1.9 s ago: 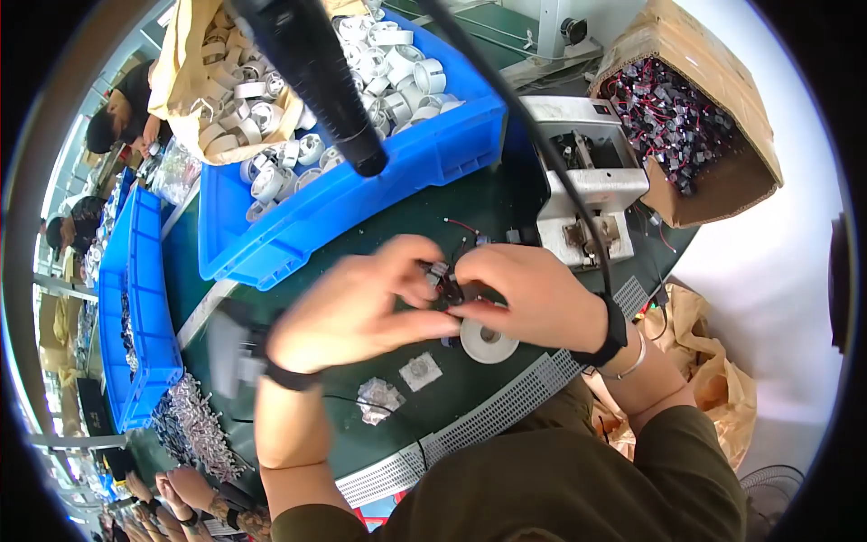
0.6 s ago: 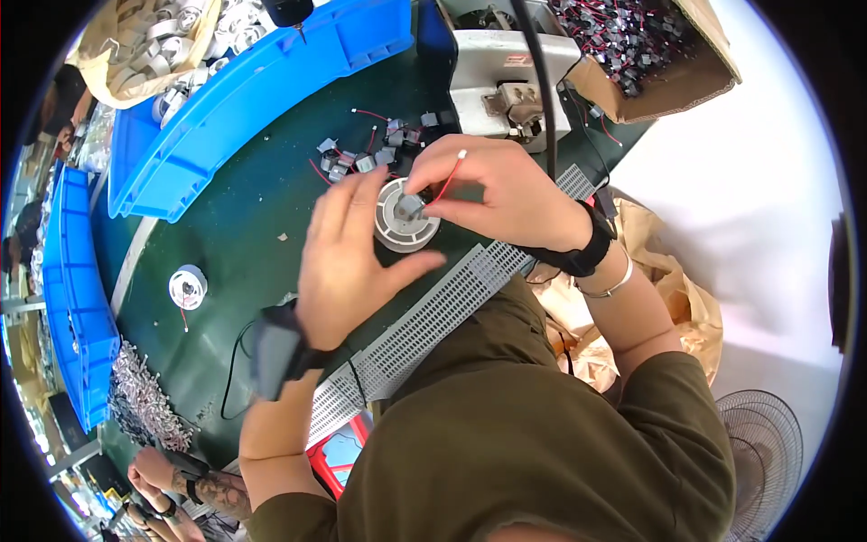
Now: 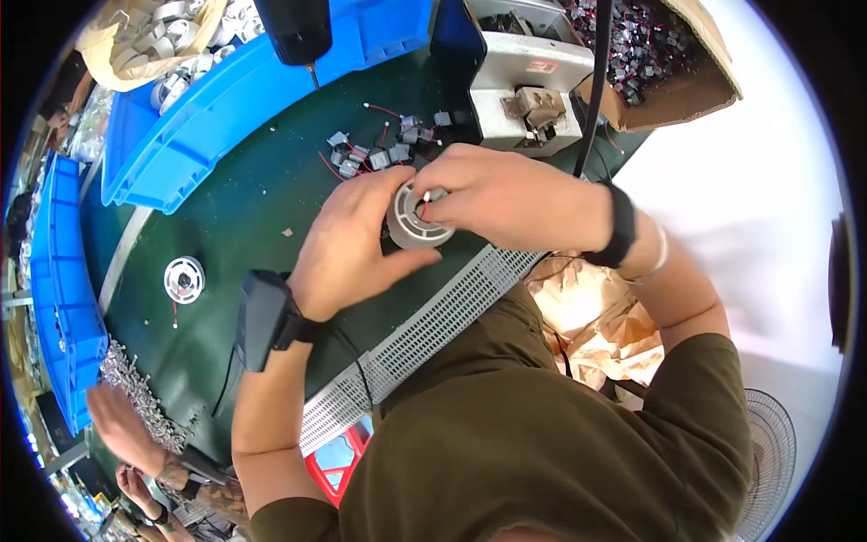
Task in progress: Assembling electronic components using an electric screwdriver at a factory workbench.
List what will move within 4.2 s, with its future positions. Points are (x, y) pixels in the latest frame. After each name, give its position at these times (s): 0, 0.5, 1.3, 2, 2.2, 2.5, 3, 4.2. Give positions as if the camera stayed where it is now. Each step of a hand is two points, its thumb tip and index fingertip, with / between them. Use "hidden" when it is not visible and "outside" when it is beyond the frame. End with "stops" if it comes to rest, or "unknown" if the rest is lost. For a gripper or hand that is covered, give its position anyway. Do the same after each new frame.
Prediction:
black electric screwdriver: (294, 27) outside (606, 92) (608, 100) (641, 121) (528, 110) (534, 95) (564, 105)
round white plastic housing: (420, 217) (430, 214) (416, 220) (406, 225) (415, 217) (420, 215) (432, 208) (227, 229)
left hand: (424, 250)/(413, 177) (430, 244)/(430, 218) unknown

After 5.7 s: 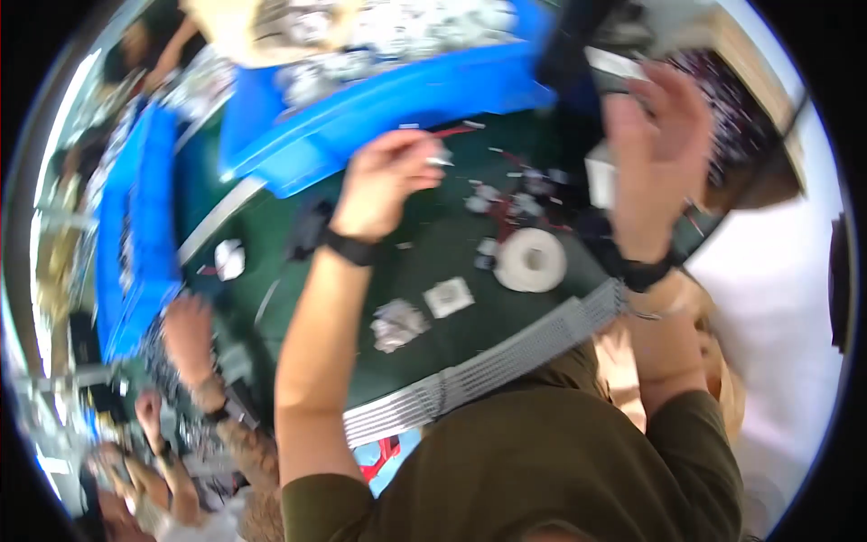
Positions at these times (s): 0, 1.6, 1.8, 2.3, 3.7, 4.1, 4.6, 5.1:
black electric screwdriver: (574, 34) (574, 34) (574, 34) (574, 34) (596, 81) (697, 189) (697, 194) (659, 203)
round white plastic housing: hidden (364, 94) (468, 188) (545, 269) (539, 261) (520, 261) (517, 263) (535, 261)
small grey motor with red wire: (438, 157) (428, 184) stops
small grey motor with red wire: hidden (581, 207) (590, 182) (558, 250) (533, 259) (518, 262) (518, 264) (533, 262)
left hand: (433, 144)/(434, 137) (354, 100)/(364, 69) (466, 219)/(464, 163) (536, 289)/(539, 233) (529, 286)/(538, 264) (514, 288)/(526, 262) (514, 291)/(525, 263) (530, 288)/(537, 264)
right hand: (597, 103)/(636, 70) (574, 229)/(577, 179) (595, 206)/(590, 160) (573, 260)/(565, 231) unknown

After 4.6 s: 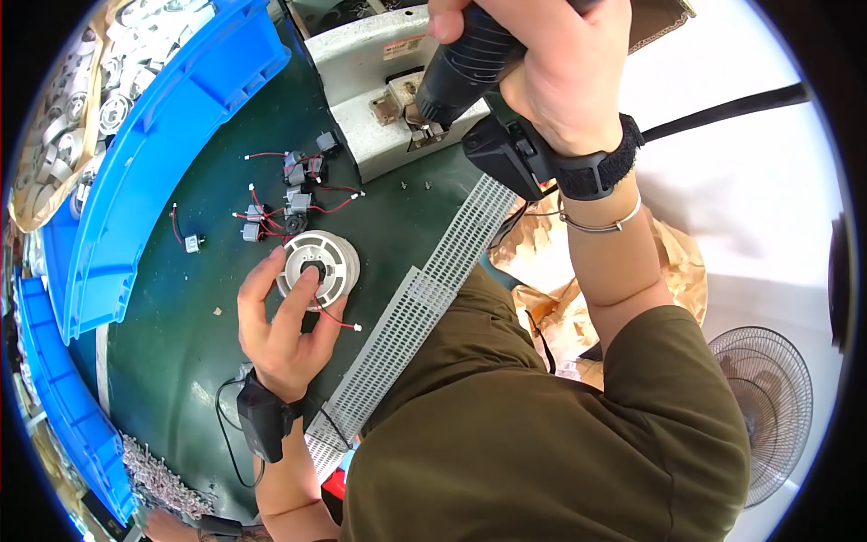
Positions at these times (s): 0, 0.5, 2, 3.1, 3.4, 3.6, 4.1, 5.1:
black electric screwdriver: (474, 54) (289, 174) (256, 176) hidden hidden hidden hidden hidden
round white plastic housing: (314, 267) (318, 263) (323, 266) (145, 420) stops
small grey motor with red wire: (312, 270) (322, 262) (331, 257) hidden hidden hidden hidden hidden
left hand: (331, 296)/(311, 270) (340, 286)/(319, 266) (344, 288)/(326, 262) (205, 253)/(176, 244) (315, 363)/(270, 338) (226, 364)/(201, 338) (82, 341)/(78, 328) (44, 204)/(35, 203)

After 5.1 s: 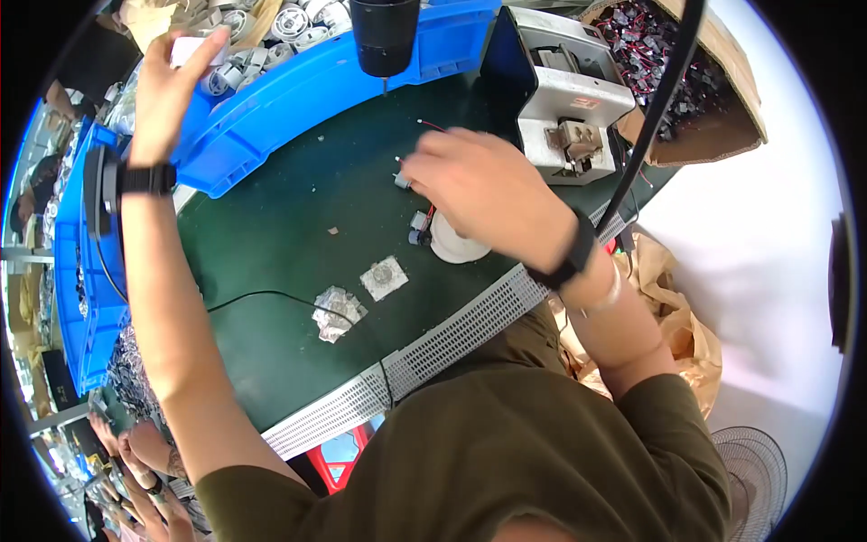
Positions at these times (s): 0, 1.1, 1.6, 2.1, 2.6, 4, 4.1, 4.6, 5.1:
round white plastic housing: (196, 51) (465, 225) (455, 211) (463, 226) (469, 220) (473, 213) (471, 219) stops
small grey motor with red wire: hidden (452, 135) (453, 106) (469, 169) (477, 122) (483, 119) (479, 121) (478, 121) (471, 118)
left hand: (222, 38)/(196, 36) (477, 259)/(462, 188) (464, 234)/(446, 168) (463, 259)/(439, 193) (451, 266)/(421, 209) (473, 242)/(451, 175) (470, 248)/(455, 202) (416, 179)/(405, 149) (470, 169)/(471, 161)
right hand: (429, 198)/(424, 183) (457, 150)/(448, 119) (453, 125)/(445, 92) (478, 179)/(462, 147) (479, 140)/(484, 113) (483, 137)/(489, 114) (481, 142)/(486, 117) (479, 140)/(482, 113) (472, 136)/(475, 110)

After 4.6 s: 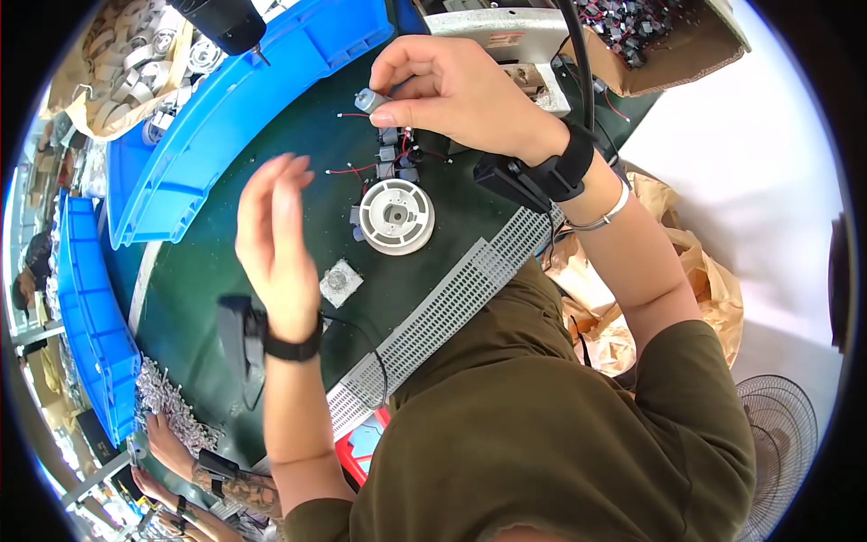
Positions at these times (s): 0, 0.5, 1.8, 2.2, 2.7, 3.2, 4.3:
black electric screwdriver: (221, 20) (221, 20) (221, 20) outside (586, 14) (565, 42) (433, 110)
small grey motor with red wire: (370, 102) (364, 101) (405, 213) (397, 217) (388, 221) (380, 225) (401, 217)
left hand: (324, 186)/(307, 158) (392, 152)/(392, 142) (436, 257)/(386, 180) (432, 242)/(414, 215) (398, 247)/(384, 219) (391, 254)/(380, 222) (414, 244)/(396, 218)
right hand: (376, 122)/(373, 92) (369, 120)/(368, 90) (393, 136)/(360, 76) unknown

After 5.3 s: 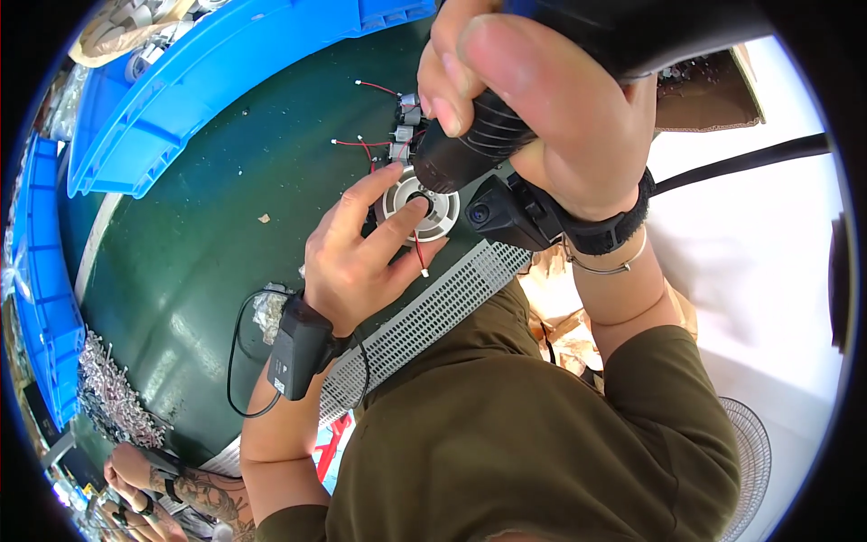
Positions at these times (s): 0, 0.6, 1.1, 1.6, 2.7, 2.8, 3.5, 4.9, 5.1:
black electric screwdriver: (528, 102) (470, 25) (430, 8) outside outside outside outside outside outside
round white plastic housing: (420, 205) (186, 211) (133, 327) (133, 327) (133, 327) (133, 327) (133, 327) hidden hidden
round white plastic housing: hidden hidden hidden hidden (336, 215) (361, 208) (406, 204) (406, 201) (412, 200)
small grey motor with red wire: (420, 203) (184, 212) hidden hidden hidden hidden hidden hidden hidden
small grey motor with red wire: hidden hidden hidden (364, 140) (407, 99) (410, 96) (410, 119) (413, 205) (416, 203)
left hand: (424, 239)/(414, 208) (204, 224)/(177, 208) (362, 212)/(343, 194) (300, 165)/(275, 116) (329, 244)/(330, 147) (354, 244)/(366, 155) (384, 154)/(383, 146) (414, 247)/(402, 168) (419, 243)/(416, 201)

